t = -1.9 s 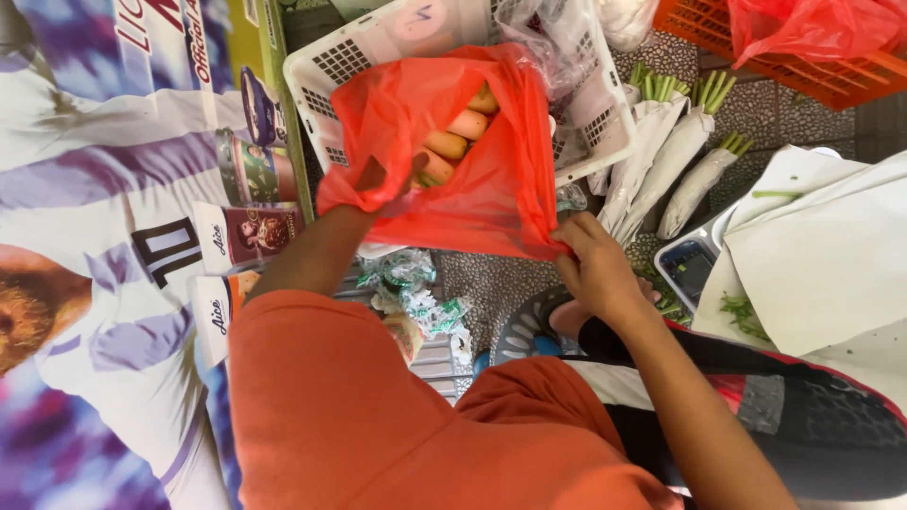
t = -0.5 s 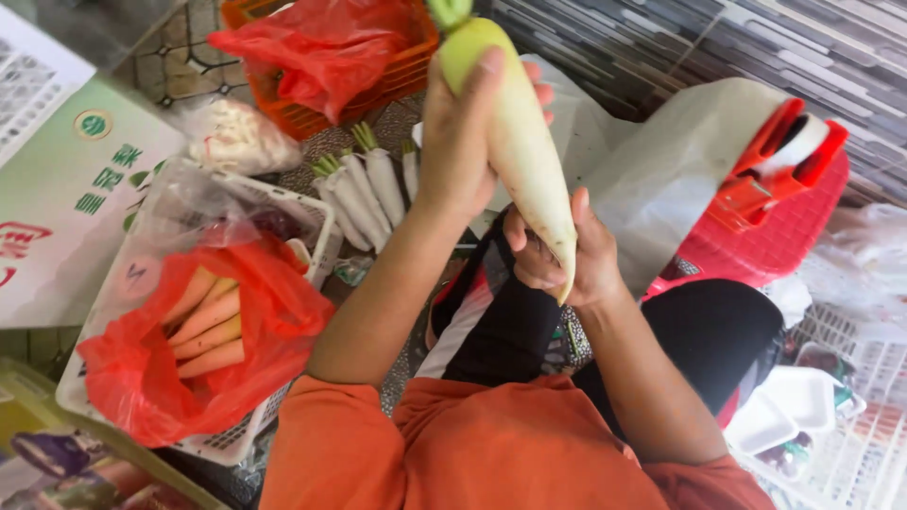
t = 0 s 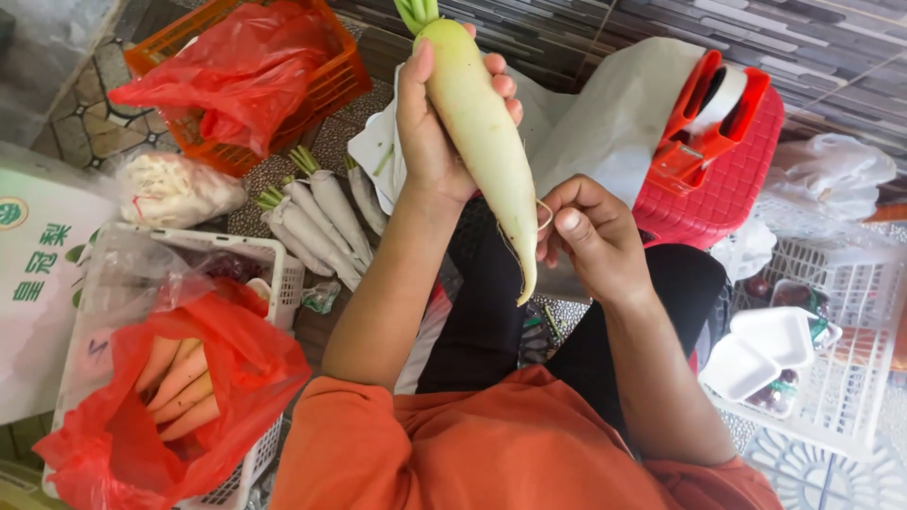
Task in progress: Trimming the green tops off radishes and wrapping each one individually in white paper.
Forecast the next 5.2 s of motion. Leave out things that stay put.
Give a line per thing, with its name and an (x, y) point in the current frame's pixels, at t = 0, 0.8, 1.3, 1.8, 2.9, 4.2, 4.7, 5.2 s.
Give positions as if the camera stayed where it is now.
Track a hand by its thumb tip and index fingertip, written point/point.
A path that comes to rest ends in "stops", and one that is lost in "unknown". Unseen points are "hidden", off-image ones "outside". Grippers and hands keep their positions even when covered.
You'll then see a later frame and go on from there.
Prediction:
white daikon radish with green top: (486, 142) (555, 132) (668, 96) (753, 133) (658, 155) (706, 141) (723, 149) (719, 164)
sheet of white wrapping paper: (449, 130) (449, 130) (449, 130) (449, 130) (449, 130) (494, 130) (485, 127) (478, 130)
left hand: (420, 50)/(463, 33) (506, 27)/(581, 28) outside (598, 118)/(609, 103) (527, 169)/(504, 156) (521, 168)/(504, 164) (533, 147)/(521, 143) (526, 149)/(521, 146)
right hand: (561, 210)/(545, 216) (657, 171)/(619, 165) (686, 130)/(659, 92) (736, 147)/(719, 131) (656, 157)/(627, 141) (727, 159)/(666, 134) (741, 171)/(683, 142) (733, 182)/(677, 154)

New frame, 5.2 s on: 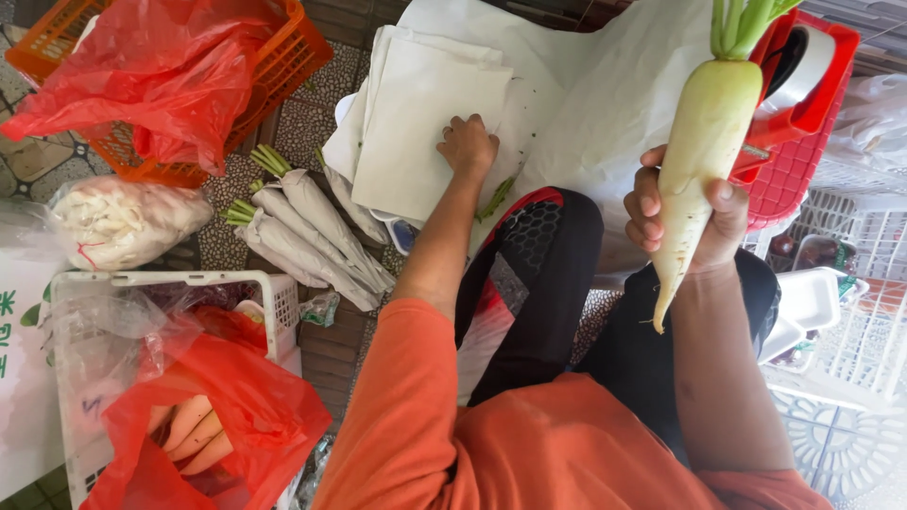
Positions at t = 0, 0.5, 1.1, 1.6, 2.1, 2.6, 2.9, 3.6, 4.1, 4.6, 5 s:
white daikon radish with green top: (700, 166) (724, 161) (807, 137) (602, 193) (578, 214) (583, 217) (580, 218) (561, 218) (561, 207) (576, 225) (574, 221)
sheet of white wrapping paper: (429, 130) (455, 114) (617, 149) (639, 173) (629, 168) (629, 168) (629, 168) (598, 170) (622, 160) (629, 166) (627, 167)
left hand: (485, 138)/(479, 135) (474, 214)/(466, 191) (566, 256)/(575, 259) (510, 229)/(506, 232) (509, 235)/(498, 233) (573, 236)/(560, 242) (574, 237)/(559, 245) (567, 232)/(544, 224) (544, 217)/(565, 199) (558, 226)/(592, 224) (564, 259)/(563, 251)
right hand: (718, 187)/(651, 156) (744, 191)/(676, 154) (817, 186)/(751, 130) (614, 234)/(611, 171) (593, 242)/(593, 194) (622, 263)/(635, 238) (614, 245)/(619, 211) (601, 258)/(619, 257) (614, 261)/(644, 201) (651, 264)/(678, 207) (618, 262)/(638, 229)

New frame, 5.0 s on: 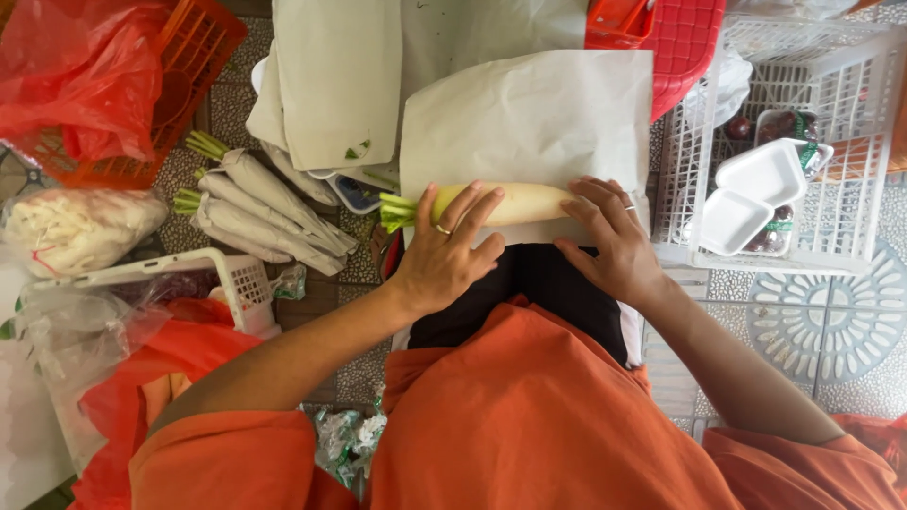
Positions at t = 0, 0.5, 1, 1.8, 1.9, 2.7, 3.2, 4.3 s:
sheet of white wrapping paper: (527, 144) (519, 153) (509, 156) (516, 146) (514, 146) (518, 137) (521, 141) (547, 172)
left hand: (499, 242)/(495, 236) (473, 221)/(460, 225) (414, 217)/(400, 225) (489, 260)/(477, 220) (482, 260)/(471, 224) (507, 227)/(495, 225) (486, 221)/(479, 223) (451, 196)/(440, 200)
right hand: (551, 237)/(562, 202) (558, 230)/(569, 228) (565, 228)/(572, 228) (583, 231)/(586, 224) (595, 235)/(595, 227) (610, 236)/(620, 233) (624, 216)/(617, 188) (627, 238)/(626, 235)

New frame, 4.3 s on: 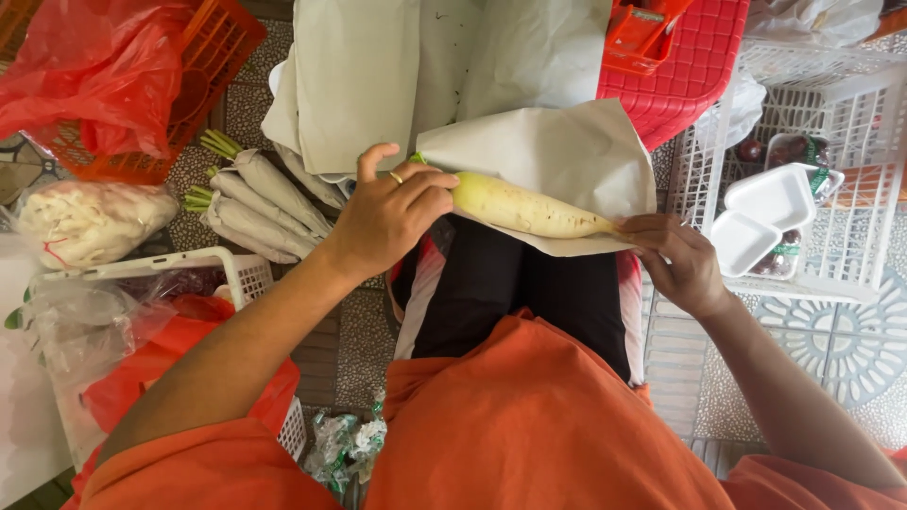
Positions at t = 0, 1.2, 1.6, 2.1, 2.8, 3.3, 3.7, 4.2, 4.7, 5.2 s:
white daikon radish with green top: (513, 208) (513, 217) (504, 214) (493, 226) (508, 205) (506, 208) (492, 213) (474, 222) (474, 229) (469, 218)
sheet of white wrapping paper: (546, 173) (544, 162) (536, 162) (530, 172) (534, 147) (529, 156) (528, 168) (523, 187) (522, 191) (530, 192)
left hand: (453, 197)/(443, 201) (504, 260)/(489, 229) (483, 228)/(481, 227) (479, 247)/(493, 246) (495, 228)/(478, 229) (545, 242)/(544, 195) (543, 235)/(537, 209) (520, 226)/(526, 201) (452, 245)/(466, 205) (460, 250)/(453, 199)
right hand: (629, 244)/(629, 242) (635, 240)/(637, 237) (670, 230)/(679, 224) (589, 257)/(599, 243) (600, 223)/(609, 224) (603, 226)/(618, 225) (630, 205)/(636, 205) (524, 257)/(527, 183) (515, 252)/(509, 212) (498, 247)/(486, 205)

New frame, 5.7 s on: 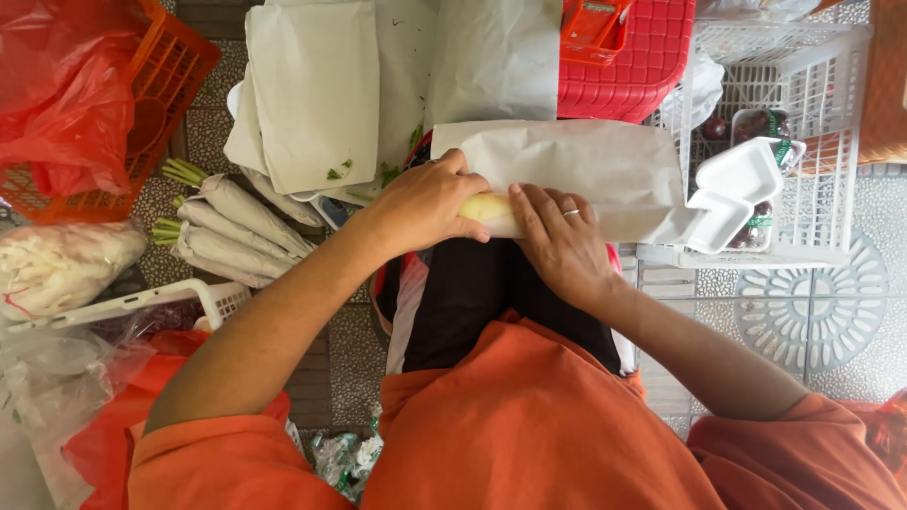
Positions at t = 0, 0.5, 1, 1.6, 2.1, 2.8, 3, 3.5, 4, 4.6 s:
white daikon radish with green top: (496, 211) (495, 204) (492, 205) (514, 201) (504, 213) (507, 206) (497, 207) (482, 140) (510, 139) (541, 212)
sheet of white wrapping paper: (564, 178) (543, 171) (551, 172) (552, 173) (535, 184) (528, 184) (513, 196) (503, 130) (537, 107) (562, 173)
left hand: (485, 238)/(482, 195) (481, 232)/(482, 188) (480, 223)/(480, 186) (511, 217)/(516, 188) (493, 241)/(495, 190) (503, 213)/(516, 163) (491, 240)/(481, 190) (462, 159)/(457, 131) (501, 188)/(481, 137) (505, 216)/(569, 198)
right hand: (516, 226)/(515, 181) (589, 237)/(626, 167) (509, 237)/(505, 193) (522, 227)/(518, 175) (502, 247)/(509, 190) (517, 225)/(516, 179) (521, 225)/(518, 183) (527, 160)/(536, 101) (524, 80)/(526, 69) (618, 81)/(600, 105)

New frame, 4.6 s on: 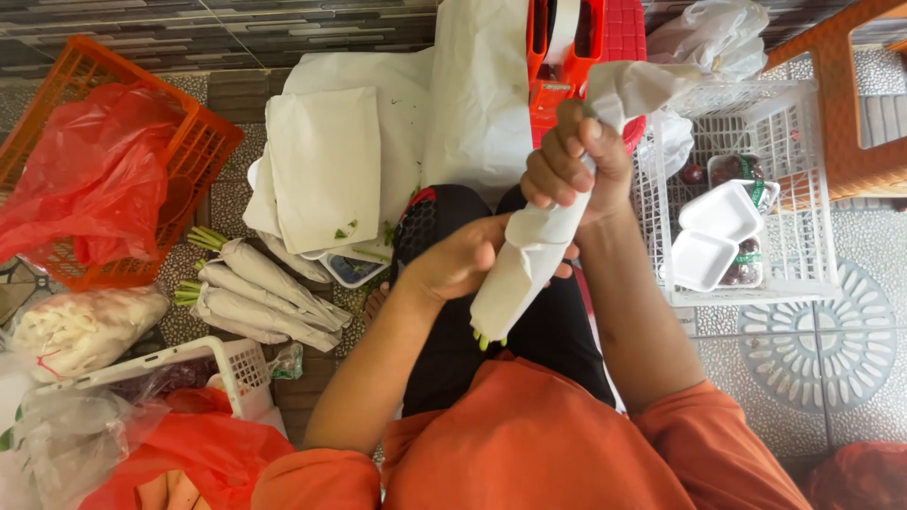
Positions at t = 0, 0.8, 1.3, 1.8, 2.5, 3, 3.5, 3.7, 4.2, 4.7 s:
white daikon radish with green top: (536, 248) (504, 183) (538, 262) (562, 281) (587, 323) (594, 308) (518, 243) (526, 272) (512, 260) (502, 253)
sheet of white wrapping paper: (553, 213) (500, 147) (518, 235) (540, 256) (562, 314) (566, 291) (514, 244) (514, 280) (510, 272) (502, 258)
left hand: (501, 252)/(561, 235) (535, 190)/(506, 178) (481, 148)/(463, 138) (468, 185)/(479, 187) (471, 307)/(432, 296) (528, 305)/(572, 277) (489, 267)/(492, 208) (506, 360)/(516, 321) (511, 336)/(531, 314) (509, 340)/(508, 320)
right hand: (598, 132)/(584, 153) (517, 233)/(473, 147) (533, 273)/(495, 239) (567, 286)/(509, 270) (587, 355)/(545, 323) (578, 304)/(551, 301) (554, 175)/(509, 239) (590, 172)/(492, 172) (531, 237)/(498, 193) (552, 136)/(493, 100)

